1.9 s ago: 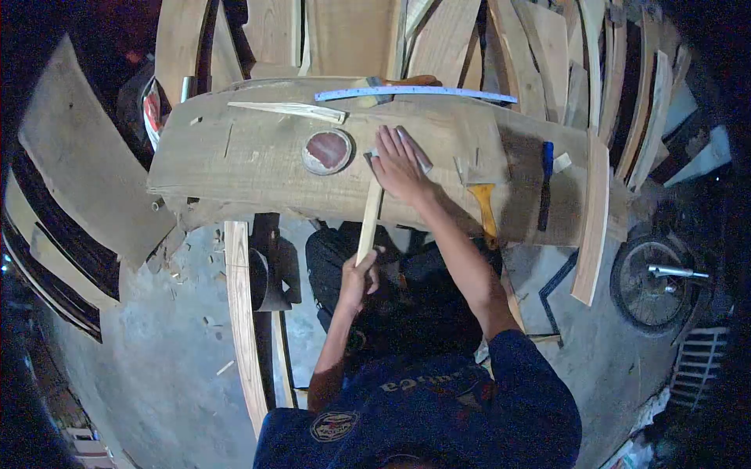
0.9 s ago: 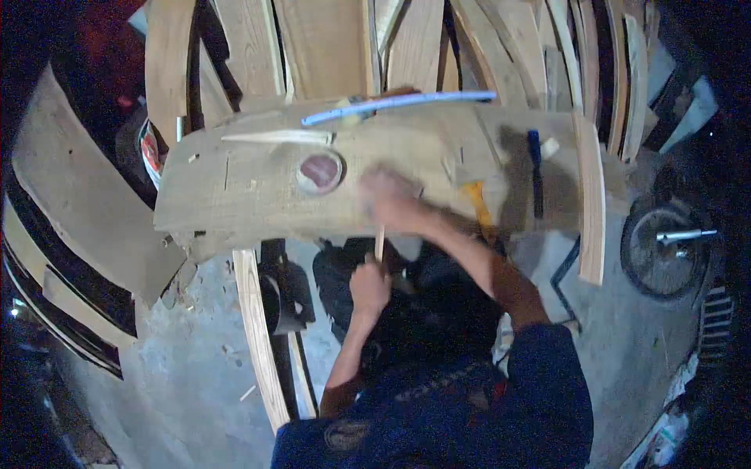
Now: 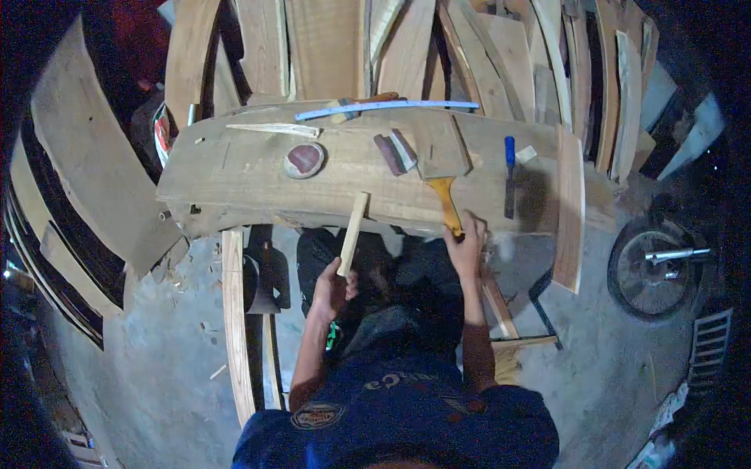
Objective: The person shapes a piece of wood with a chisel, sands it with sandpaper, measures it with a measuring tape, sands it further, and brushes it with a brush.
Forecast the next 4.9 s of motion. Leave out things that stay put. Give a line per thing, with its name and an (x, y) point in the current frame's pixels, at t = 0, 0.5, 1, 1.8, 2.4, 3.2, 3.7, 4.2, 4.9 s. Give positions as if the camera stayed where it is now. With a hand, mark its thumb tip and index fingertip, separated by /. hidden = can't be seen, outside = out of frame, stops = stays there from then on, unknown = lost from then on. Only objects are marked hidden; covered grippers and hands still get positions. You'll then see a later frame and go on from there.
short pale wood strip: (353, 233) (381, 226) (364, 235) (358, 226) (345, 244) (374, 198) (377, 195) stops
yellow-handled paintbrush: (444, 193) (475, 195) (406, 205) (357, 243) (376, 191) (404, 183) (435, 207) (354, 173) (379, 197)
round maroon and white sanding disc: (305, 159) (305, 159) (305, 159) (305, 159) (305, 159) (305, 159) (310, 157) (321, 178) (321, 173)
left hand: (337, 257)/(355, 260) (359, 244)/(378, 250) (338, 250)/(354, 258) (322, 261)/(341, 261) (338, 273)/(330, 262) (382, 234)/(373, 225) (325, 167)/(297, 141) (342, 198)/(309, 160) (372, 230)/(381, 227)
right hand: (464, 221)/(476, 209) (507, 207)/(503, 209) (428, 194)/(425, 188) (372, 231)/(369, 221) (384, 181)/(381, 176) (431, 173)/(431, 167) (472, 210)/(477, 205) (368, 164)/(368, 161) (379, 201)/(373, 190)

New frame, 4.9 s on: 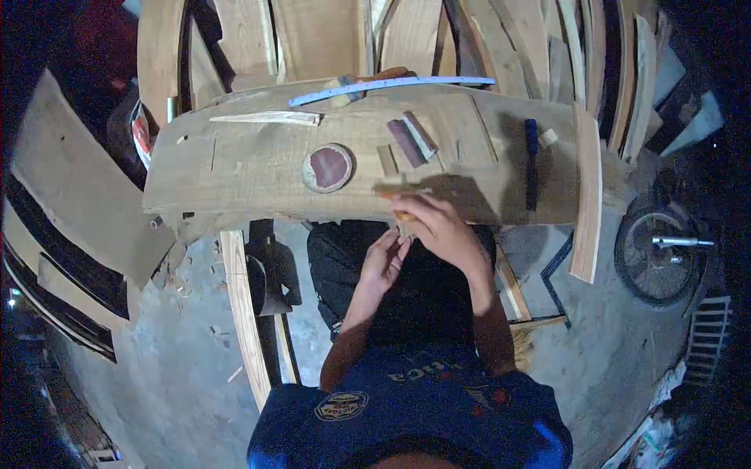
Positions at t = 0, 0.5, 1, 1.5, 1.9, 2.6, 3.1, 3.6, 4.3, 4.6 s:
short pale wood strip: (394, 185) (391, 209) (391, 198) (387, 219) (395, 210) (389, 219) (393, 219) (391, 190) stops
yellow-handled paintbrush: (401, 202) (401, 154) (404, 209) (336, 154) (358, 150) (403, 168) (409, 186) (524, 151) (501, 171) (501, 171)
left hand: (391, 231)/(399, 227) (379, 251)/(388, 244) (383, 249)/(394, 247) (374, 251)/(377, 244) (379, 251)/(380, 244) (361, 264)/(371, 261) (383, 261)/(394, 258) (380, 248)/(389, 247) (522, 409)/(527, 410) (532, 432)/(517, 444)
right hand: (406, 215)/(399, 202) (408, 149)/(405, 142) (416, 193)/(411, 184) (350, 137)/(355, 128) (379, 126)/(382, 120) (413, 172)/(412, 160) (426, 166)/(425, 157) (543, 183)/(541, 176) (493, 256)/(495, 252) (492, 296)/(493, 293)

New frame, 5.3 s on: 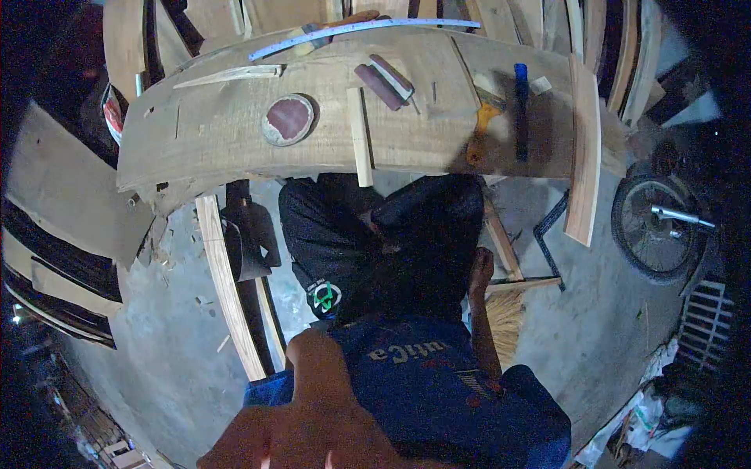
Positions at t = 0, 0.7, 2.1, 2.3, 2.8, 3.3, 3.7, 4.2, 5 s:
short pale wood strip: (359, 137) (359, 137) (359, 137) (359, 137) (359, 137) (363, 147) (372, 149) (404, 183) (397, 193)
measuring tape strip: (364, 26) (364, 26) (382, 24) (385, 3) (421, 246) (459, 231) (449, 223) (456, 210) (453, 212)
left hand: outside (267, 53)/(266, 24) (281, 72)/(285, 69) (273, 86)/(277, 87) (343, 213)/(346, 207) (372, 94)/(355, 84) (341, 112)/(342, 108) (335, 164)/(346, 162) (316, 191)/(354, 182)
right hand: (480, 252)/(477, 251) (481, 254)/(477, 255) (480, 249)/(479, 248) (489, 241)/(496, 237) (423, 247)/(429, 246) (464, 238)/(464, 245) (452, 225)/(451, 211) (471, 215)/(466, 196) (461, 215)/(465, 207)

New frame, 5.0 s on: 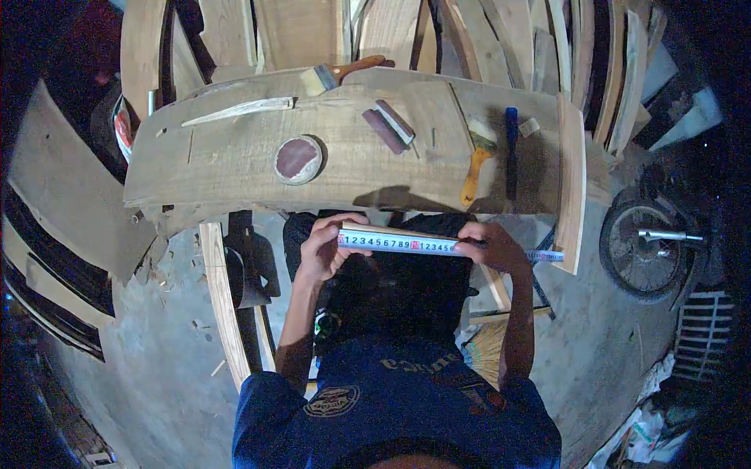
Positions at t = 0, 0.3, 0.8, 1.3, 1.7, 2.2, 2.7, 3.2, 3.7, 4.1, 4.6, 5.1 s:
short pale wood strip: (399, 231) (401, 232) (397, 239) (391, 242) (391, 244) (391, 244) (383, 215) (377, 188) (382, 193) (375, 195) (378, 202) (375, 204)
measuring tape strip: (448, 247) (449, 249) (455, 255) (459, 260) (458, 261) (458, 262) (472, 251) (465, 269) stops
left hand: (331, 227)/(363, 220) (330, 231)/(360, 223) (320, 233)/(349, 228) (312, 233)/(344, 232) (312, 232)/(343, 235) (312, 232)/(341, 234) (325, 232)/(347, 217) (352, 233)/(361, 206) (347, 243)/(361, 222) (346, 245)/(361, 229) (349, 254)/(354, 240) (349, 257)/(353, 241)
right hand: (456, 250)/(459, 243) (459, 253)/(463, 243) (466, 255)/(463, 249) (466, 258)/(464, 255) (466, 258)/(464, 256) (465, 258)/(463, 256) (485, 256)/(486, 258) (477, 270)/(467, 260) (480, 270)/(472, 261) stops

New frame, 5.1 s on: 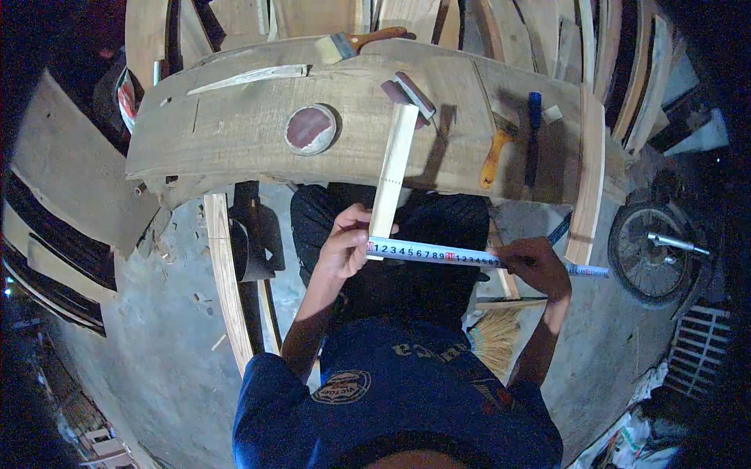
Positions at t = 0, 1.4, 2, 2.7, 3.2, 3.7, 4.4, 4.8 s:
short pale wood strip: (392, 179) (404, 179) (403, 179) (367, 189) (375, 209) (360, 202) stops
measuring tape strip: (486, 259) (509, 249) (508, 250) (489, 217) (448, 267) (473, 266) stops
left hand: (362, 236)/(368, 219) (386, 240)/(386, 218) (387, 241)/(388, 220) (394, 242)/(371, 179) (411, 249)/(395, 191) (400, 242)/(384, 195) stops
right hand: (500, 263)/(490, 251) (525, 255)/(514, 238) (524, 251)/(513, 239) (508, 245)/(502, 236) (462, 267)/(462, 268) (481, 269)/(482, 267) stops

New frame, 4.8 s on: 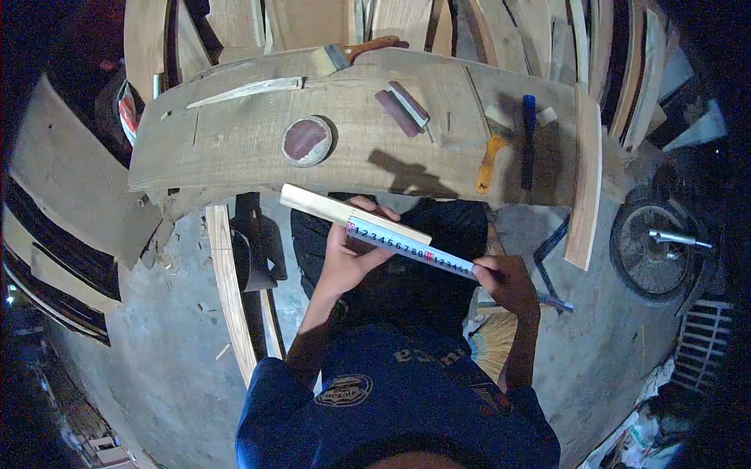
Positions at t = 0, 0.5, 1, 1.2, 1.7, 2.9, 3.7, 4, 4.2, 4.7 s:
short pale wood strip: (354, 213) (355, 215) (356, 215) (357, 215) (357, 214) (363, 149) (366, 147) (365, 146) (365, 145) (365, 153)
measuring tape strip: (465, 267) (465, 268) (465, 269) (466, 269) (465, 267) (662, 170) (571, 132) (586, 127) (585, 129) (601, 223)
left hand: (394, 252)/(376, 208) (394, 252)/(376, 208) (397, 253)/(378, 206) (396, 251)/(378, 207) (395, 251)/(378, 206) (370, 169)/(359, 150) (374, 172)/(357, 142) (374, 172)/(357, 141) (374, 171)/(358, 141) (368, 156)/(365, 147)

